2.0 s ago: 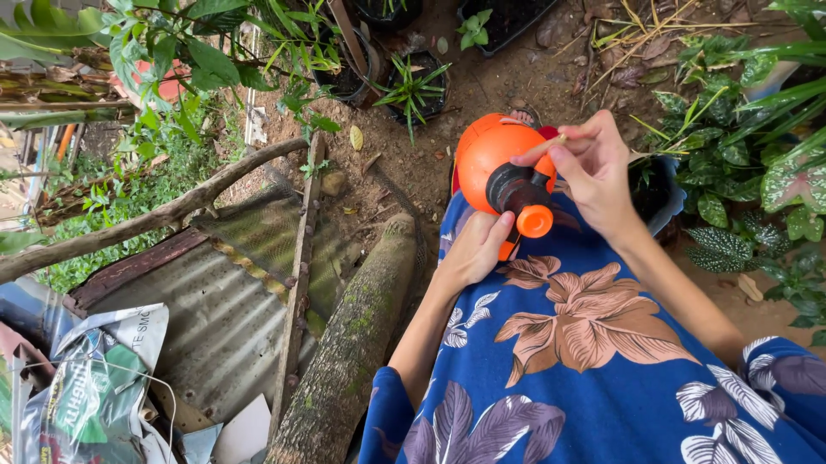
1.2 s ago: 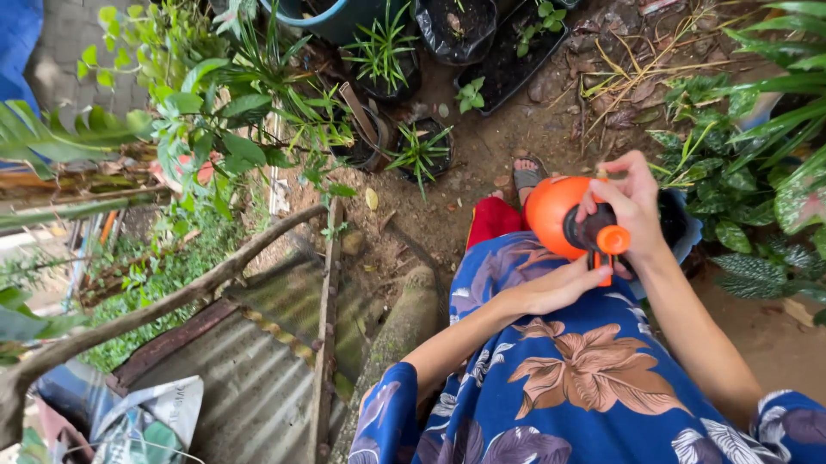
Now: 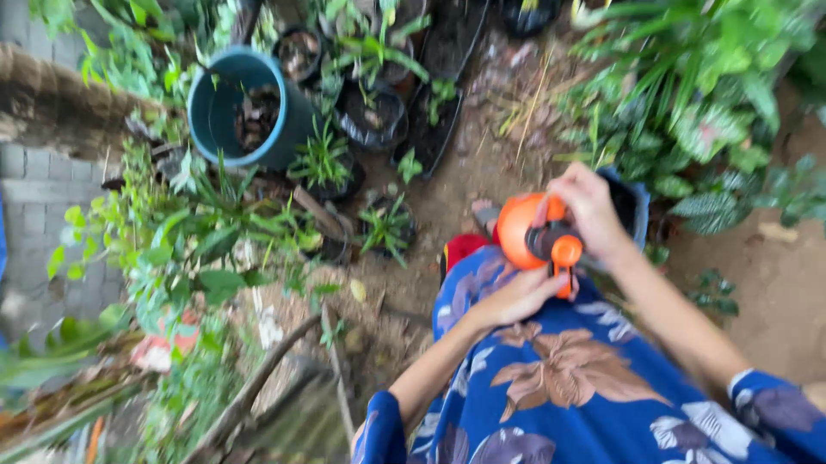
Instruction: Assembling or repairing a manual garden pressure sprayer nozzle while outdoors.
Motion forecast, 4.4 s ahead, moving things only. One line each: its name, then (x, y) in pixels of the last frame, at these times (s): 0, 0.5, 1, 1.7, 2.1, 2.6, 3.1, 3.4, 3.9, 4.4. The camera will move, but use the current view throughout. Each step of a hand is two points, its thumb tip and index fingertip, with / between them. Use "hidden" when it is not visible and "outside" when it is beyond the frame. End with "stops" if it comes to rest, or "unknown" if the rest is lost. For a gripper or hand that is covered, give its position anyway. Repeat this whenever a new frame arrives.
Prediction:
orange pump pressure sprayer: (537, 237) (525, 227) (523, 195) (543, 249) (561, 328) (652, 373) (784, 437) outside outside outside
left hand: (565, 279)/(572, 285) (541, 259)/(548, 282) (539, 210)/(539, 236) (526, 266)/(513, 291) (543, 322)/(521, 352) (637, 374)/(604, 391) (757, 425)/(743, 441) outside/(818, 455) outside outside
right hand: (556, 185)/(558, 191) (546, 174)/(547, 179) (552, 132)/(553, 138) (599, 214)/(586, 214) (626, 307)/(608, 299) (726, 370)/(708, 353) outside outside outside outside

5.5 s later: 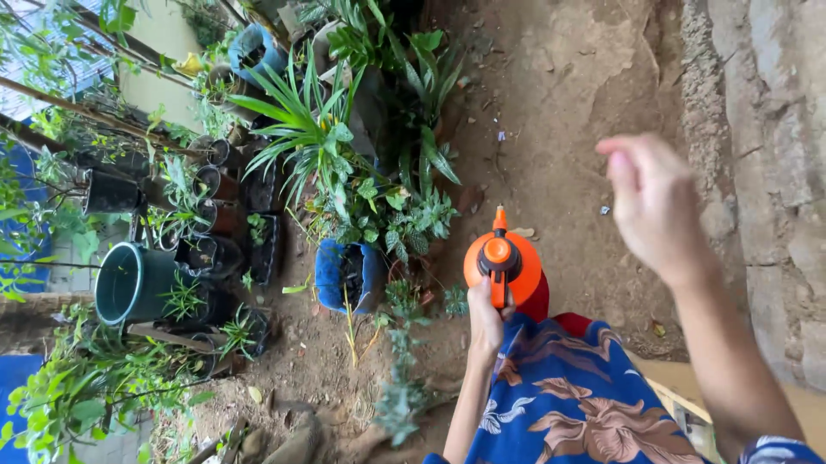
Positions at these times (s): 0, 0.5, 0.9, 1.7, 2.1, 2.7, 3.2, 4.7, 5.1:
orange pump pressure sprayer: (501, 264) (507, 187) (514, 83) outside outside outside outside outside outside
left hand: (480, 278)/(506, 302) (488, 195)/(510, 217) (503, 103)/(518, 119) outside outside outside outside outside outside/(510, 15)
right hand: (617, 153)/(600, 151) (540, 128)/(533, 120) (534, 13)/(528, 17) outside outside outside outside outside outside

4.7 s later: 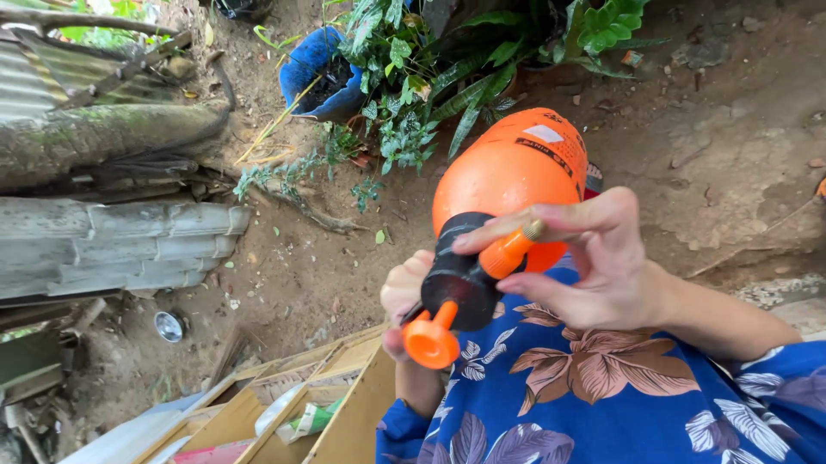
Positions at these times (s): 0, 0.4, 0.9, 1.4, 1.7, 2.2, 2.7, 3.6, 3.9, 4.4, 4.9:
orange pump pressure sprayer: (497, 219) (505, 230) (515, 240) (516, 246) (514, 247) (513, 247) (512, 246) (508, 232) (501, 230) (494, 233) (490, 234)
left hand: (389, 345)/(440, 317) (381, 359)/(408, 299) (437, 335)/(460, 293) (475, 313)/(466, 303) (470, 312)/(459, 304) (472, 314)/(457, 304) (476, 314)/(470, 302) (493, 293)/(483, 283) (485, 292)/(476, 282) (475, 292)/(468, 288) (470, 294)/(466, 291)
right hand: (511, 286)/(543, 220) (485, 302)/(521, 237) (595, 224)/(597, 208) (609, 230)/(596, 217) (610, 232)/(597, 216) (603, 239)/(586, 223) (609, 244)/(585, 227) (593, 200)/(600, 225) (573, 178)/(544, 176) (574, 194)/(560, 182) (565, 194)/(562, 190)

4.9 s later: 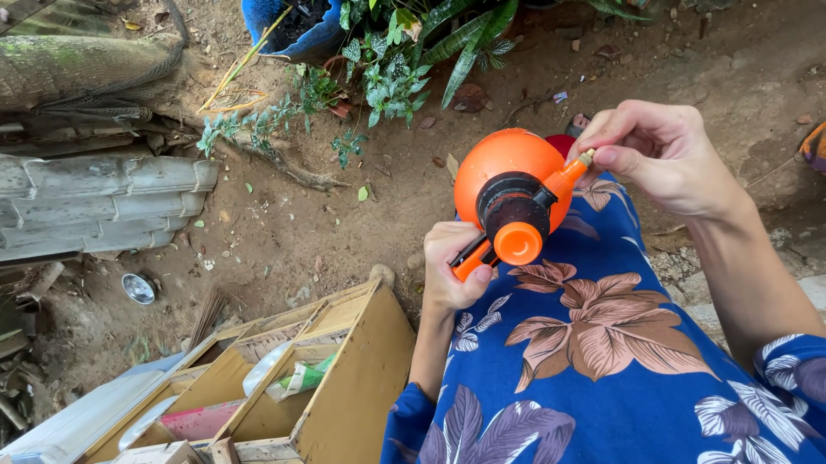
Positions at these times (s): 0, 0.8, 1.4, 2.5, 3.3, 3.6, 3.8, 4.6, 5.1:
orange pump pressure sprayer: (512, 198) (568, 135) (612, 103) (562, 106) stops
left hand: (494, 268)/(481, 261) (588, 187)/(573, 191) (619, 136)/(612, 132) (549, 92)/(546, 93) (567, 83)/(570, 84) stops
right hand: (600, 154)/(597, 149) (620, 74)/(630, 68) (653, 67)/(665, 66) (572, 87)/(576, 81) (566, 95)/(566, 90) (560, 95)/(563, 92) (562, 96)/(564, 92) (569, 87)/(575, 85) (569, 89)/(567, 88)

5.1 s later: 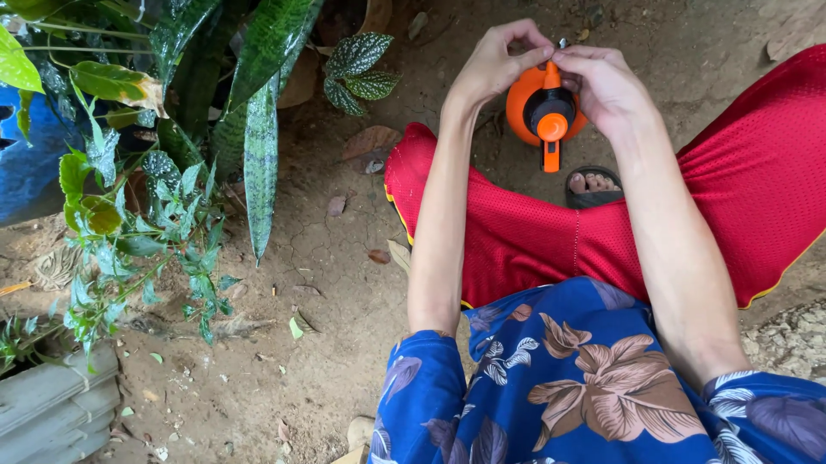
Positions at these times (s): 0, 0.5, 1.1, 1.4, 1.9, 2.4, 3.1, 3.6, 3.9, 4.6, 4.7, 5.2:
orange pump pressure sprayer: (547, 110) (556, 111) (553, 115) (549, 119) (557, 115) (562, 102) stops
left hand: (550, 52)/(547, 50) (573, 93)/(552, 46) (565, 84)/(548, 48) (556, 82)/(547, 44) (566, 82)/(550, 45) (574, 71)/(555, 45) (569, 69)/(551, 39) (570, 78)/(550, 44) (568, 77)/(549, 43) (573, 69)/(555, 41) stops
right hand: (557, 58)/(550, 57) (559, 57)/(554, 53) (550, 59)/(562, 59) (552, 57)/(561, 56) (558, 53)/(564, 51) (756, 80)/(811, 40) (588, 59)/(587, 45) (565, 53)/(563, 46) (562, 53)/(560, 47) (556, 49)/(554, 47) (554, 49)/(552, 46) (554, 51)/(546, 47)

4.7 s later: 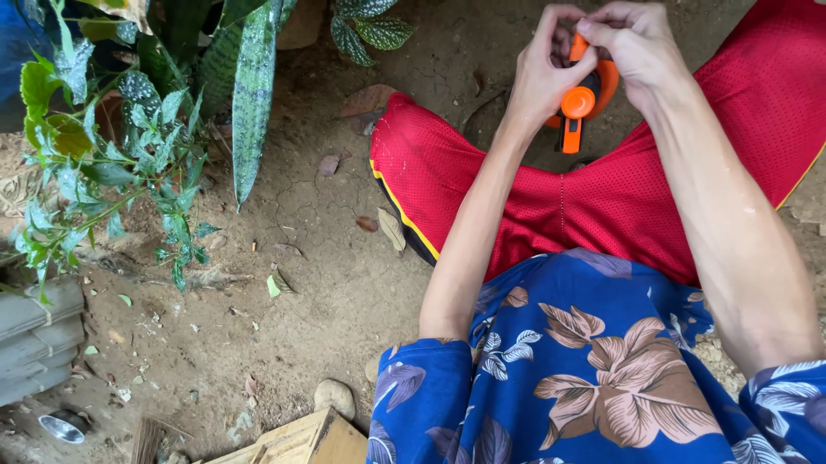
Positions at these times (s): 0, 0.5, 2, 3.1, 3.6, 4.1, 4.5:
left hand: (596, 50)/(583, 18) (594, 47)/(578, 19) (597, 49)/(578, 15) (569, 19)/(569, 8) (564, 23)/(572, 13) (579, 32)/(577, 31) (578, 18)/(575, 25)
right hand: (582, 28)/(580, 25) (582, 29)/(574, 24) (584, 27)/(590, 22) (587, 31)/(574, 32) (583, 22)/(576, 16) (599, 18)/(583, 9) (604, 11)/(587, 9)

